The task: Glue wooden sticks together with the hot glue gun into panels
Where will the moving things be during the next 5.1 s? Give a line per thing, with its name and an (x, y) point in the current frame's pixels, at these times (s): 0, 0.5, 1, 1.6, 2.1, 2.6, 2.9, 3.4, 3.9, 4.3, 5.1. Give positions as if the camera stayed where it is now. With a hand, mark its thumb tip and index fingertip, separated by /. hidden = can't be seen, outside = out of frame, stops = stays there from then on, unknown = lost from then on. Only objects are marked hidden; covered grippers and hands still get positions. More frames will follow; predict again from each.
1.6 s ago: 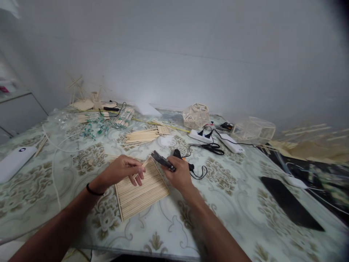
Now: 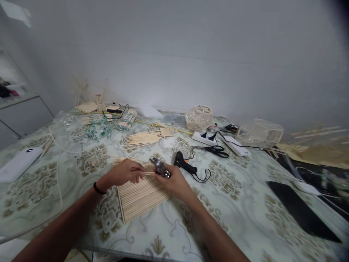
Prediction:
black hand cutter: (161, 168) (176, 160) (173, 161) (168, 162) (168, 162) (171, 161) stops
thin wooden stick: (148, 173) (155, 169) (154, 170) (152, 175) (153, 177) hidden hidden hidden hidden hidden hidden
left hand: (146, 174)/(144, 179) (152, 172)/(152, 178) (155, 174)/(157, 182) (156, 176)/(157, 184) (158, 177)/(156, 184) (140, 163)/(141, 167) (130, 155)/(131, 156) (128, 153)/(130, 155) (125, 155)/(128, 157) (120, 156)/(126, 156) (131, 153)/(131, 161)
right hand: (153, 174)/(154, 175) (159, 163)/(160, 165) (156, 165)/(158, 168) (154, 167)/(156, 170) (154, 168)/(156, 170) (157, 165)/(158, 167) (159, 162)/(160, 165) (160, 164)/(159, 167) (159, 164)/(159, 167) (159, 164)/(158, 166) (159, 163)/(158, 163)

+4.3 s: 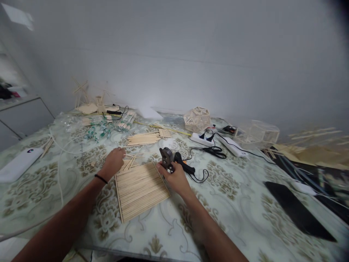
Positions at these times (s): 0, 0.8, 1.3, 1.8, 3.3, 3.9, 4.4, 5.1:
black hand cutter: (167, 160) (169, 160) (171, 161) (171, 161) (161, 171) (159, 167) (150, 172) (160, 169)
thin wooden stick: hidden hidden (153, 169) (159, 162) (163, 164) (155, 165) (150, 164) (141, 171)
left hand: (120, 157)/(125, 157) (130, 154)/(130, 161) (154, 175)/(153, 183) (156, 177)/(160, 182) (153, 180)/(152, 188) (141, 171)/(143, 164) (144, 179)/(152, 159) (145, 174)/(149, 159)
right hand: (157, 165)/(157, 167) (157, 163)/(156, 163) (156, 163)/(158, 169) (156, 163)/(157, 167) (167, 172)/(162, 170) (162, 171)/(164, 173) (154, 178)/(151, 176) (159, 174)/(156, 167)

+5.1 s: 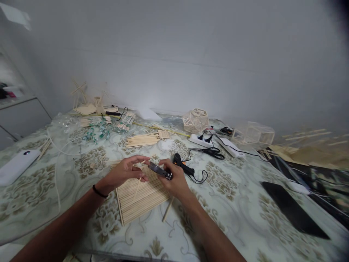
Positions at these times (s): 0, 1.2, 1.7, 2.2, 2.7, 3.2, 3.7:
black hand cutter: (160, 171) (158, 166) (166, 162) (166, 162) (166, 162) (164, 163) (162, 163)
thin wooden stick: (142, 173) (148, 171) (151, 176) (153, 172) (152, 174) stops
left hand: (145, 176)/(150, 161) (150, 180)/(150, 156) (153, 174)/(153, 178) stops
right hand: (160, 175)/(157, 169) (147, 174)/(151, 180) (152, 167)/(154, 172) (152, 168)/(153, 171) (152, 167)/(154, 172) (152, 169)/(153, 173) (151, 170)/(152, 174)

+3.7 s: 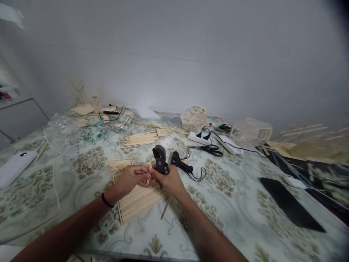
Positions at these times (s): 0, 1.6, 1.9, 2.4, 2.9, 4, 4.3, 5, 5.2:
black hand cutter: (160, 162) (147, 207) (157, 180) (169, 159) (167, 160) (172, 159) (177, 156) (173, 157) (174, 158)
thin wooden stick: (149, 175) (115, 176) (131, 165) (152, 168) (152, 169) hidden hidden hidden hidden
short wooden stick: hidden hidden hidden (147, 174) (148, 174) (122, 158) (122, 151) hidden hidden
left hand: (153, 175)/(151, 177) (119, 185)/(112, 189) (138, 165)/(135, 172) (150, 173)/(150, 178) (151, 173)/(152, 180) (129, 158)/(128, 160) (128, 151)/(127, 152) (126, 147)/(127, 149) (125, 150)/(125, 152)
right hand: (149, 169)/(151, 173) (164, 217)/(160, 215) (156, 203)/(155, 196) (155, 164)/(156, 165) (153, 165)/(155, 168) (157, 161)/(157, 165) (161, 158)/(162, 162) stops

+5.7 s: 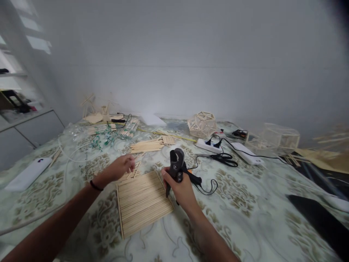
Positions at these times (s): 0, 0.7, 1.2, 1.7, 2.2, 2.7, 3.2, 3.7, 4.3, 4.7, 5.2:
black hand cutter: (176, 167) (171, 170) (169, 172) (170, 173) (171, 174) (170, 175) (172, 174) (163, 187) (164, 190) (162, 189) (163, 184)
thin wooden stick: hidden (155, 177) (155, 182) (157, 180) (156, 182) (156, 183) (157, 170) (168, 175) (169, 177) (168, 178) (165, 174)
short wooden stick: hidden (151, 186) (150, 190) (150, 190) (149, 191) (150, 191) (146, 187) (145, 200) stops
left hand: (134, 161)/(133, 167) (155, 186)/(155, 188) (155, 187)/(155, 189) (156, 187)/(157, 192) (155, 187)/(154, 193) (155, 188)/(155, 193) (150, 184)/(151, 190) (153, 196)/(154, 199) (152, 199)/(153, 202) (153, 199)/(154, 203) (150, 195)/(152, 198)
right hand: (160, 169)/(161, 173) (155, 174)/(159, 174) (152, 177)/(157, 185) (154, 177)/(158, 186) (154, 177)/(159, 187) (154, 178)/(159, 187) (174, 179)/(168, 170) (166, 185)/(159, 179) (164, 187)/(159, 179) (165, 187)/(160, 182) (164, 185)/(162, 183)

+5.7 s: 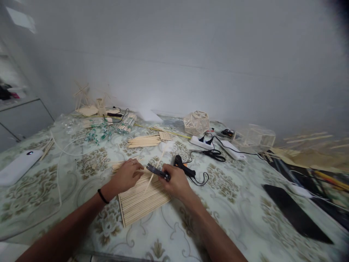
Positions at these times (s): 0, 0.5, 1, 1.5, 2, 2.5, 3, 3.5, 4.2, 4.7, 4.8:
black hand cutter: (158, 172) (150, 177) (150, 178) (166, 165) (168, 163) (173, 162) (166, 166) (163, 167) (171, 164) (169, 165) (169, 165)
short wooden stick: hidden hidden hidden hidden hidden (145, 179) (142, 187) (141, 186) (150, 177) stops
left hand: (142, 172)/(144, 172) (148, 184)/(155, 163) (147, 186)/(155, 164) (150, 188)/(156, 176) (149, 190)/(153, 183) (149, 183)/(148, 172) (153, 183)/(151, 182) (152, 180)/(152, 182) (155, 177)/(154, 184) stops
right hand: (160, 177)/(163, 178) (157, 183)/(157, 182) (156, 184)/(156, 182) (156, 170)/(156, 175) (154, 169)/(151, 167) (157, 166)/(159, 171) (151, 173)/(154, 176) (151, 174)/(155, 179) (156, 168)/(156, 170) (155, 170)/(155, 173) (154, 170)/(155, 173)

